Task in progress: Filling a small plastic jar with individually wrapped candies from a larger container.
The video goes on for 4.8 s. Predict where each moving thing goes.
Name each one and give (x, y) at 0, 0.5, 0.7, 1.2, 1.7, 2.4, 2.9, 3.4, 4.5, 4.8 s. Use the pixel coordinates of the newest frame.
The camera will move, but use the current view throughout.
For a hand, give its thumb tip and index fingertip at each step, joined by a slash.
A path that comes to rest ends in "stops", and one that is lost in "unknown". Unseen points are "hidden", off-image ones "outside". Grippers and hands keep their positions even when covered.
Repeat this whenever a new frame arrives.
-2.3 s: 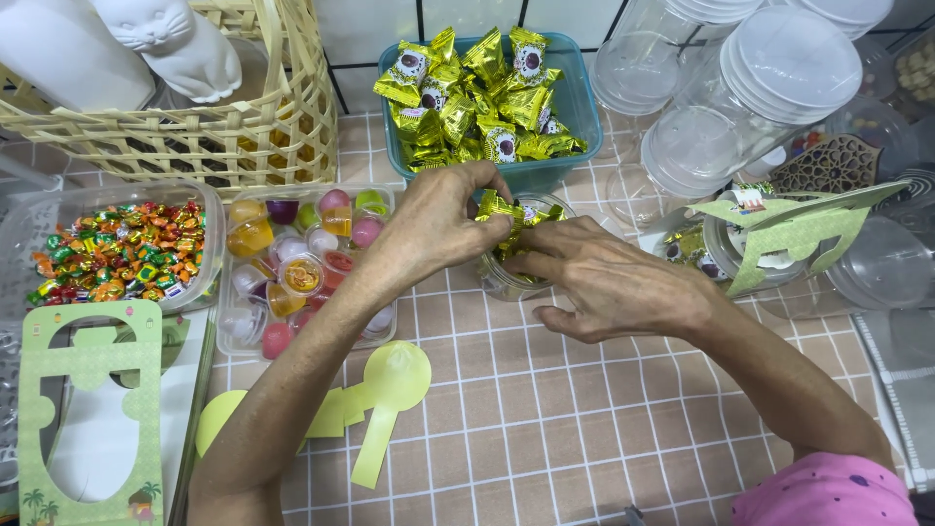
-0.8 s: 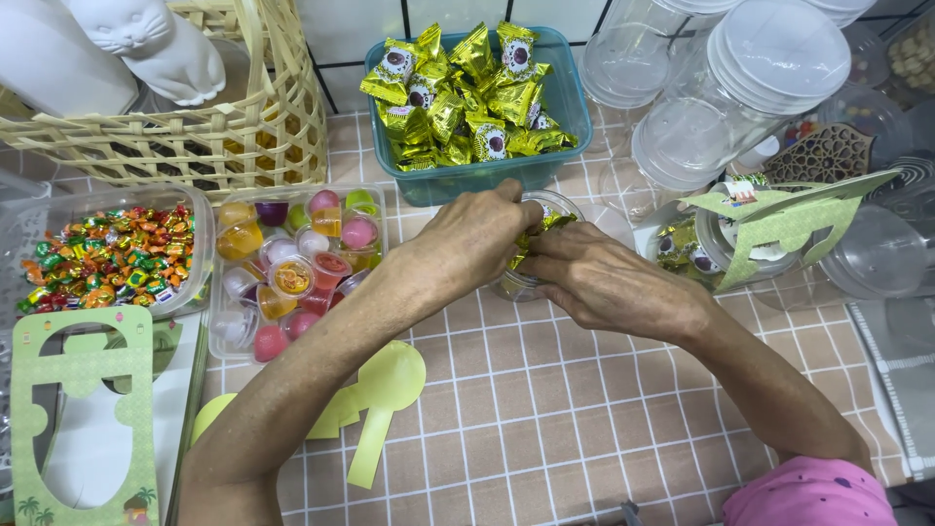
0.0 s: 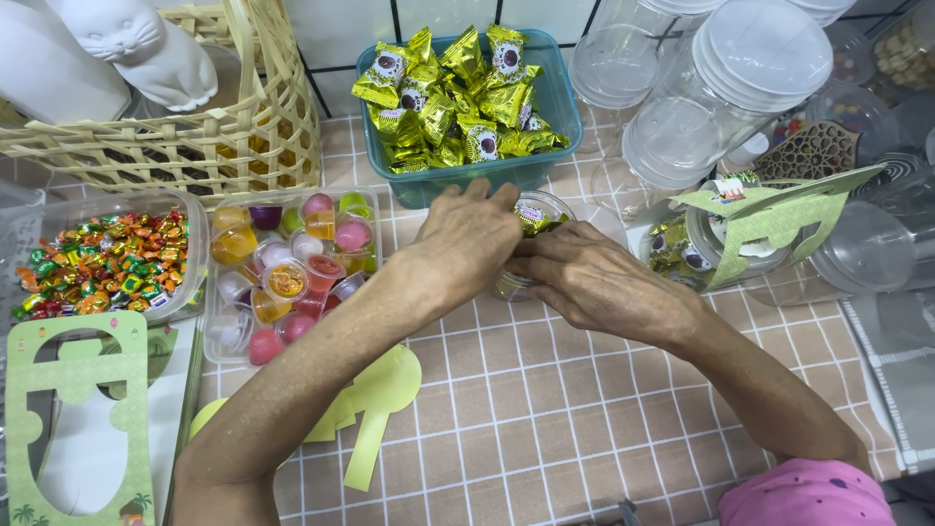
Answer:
left hand: (490, 253)/(502, 244) (507, 245)/(522, 249) (533, 246)/(522, 238) (529, 252)/(530, 250) (518, 249)/(527, 254) (518, 243)/(540, 245) (495, 169)/(524, 168) (454, 158)/(467, 163) (504, 253)/(513, 189) (515, 249)/(518, 171)
right hand: (526, 294)/(510, 275) (572, 256)/(548, 236) (561, 244)/(563, 214) (568, 228)/(554, 219) (573, 217)/(545, 218) (575, 211)/(557, 203) (579, 186)/(565, 166) (537, 80)/(518, 68) (496, 74)/(497, 29) (492, 76)/(487, 48)

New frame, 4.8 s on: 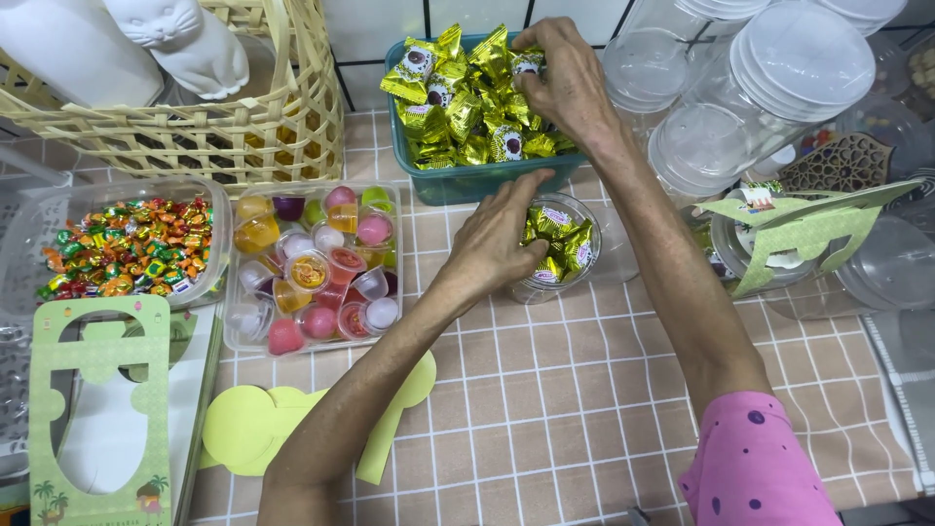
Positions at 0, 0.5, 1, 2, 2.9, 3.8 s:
gold-wrapped candy: (527, 66) (588, 141) (566, 222) (565, 231) (554, 234) (543, 225)
left hand: (541, 249)/(547, 171) (525, 227)/(539, 168) (520, 232)/(542, 170) (529, 244)/(548, 213) (519, 241)/(549, 215) (514, 237)/(557, 201)
right hand: (523, 75)/(520, 46) (587, 149)/(608, 118) (575, 230)/(576, 201) (585, 234)/(585, 215) (570, 234)/(549, 227) (557, 238)/(549, 227)

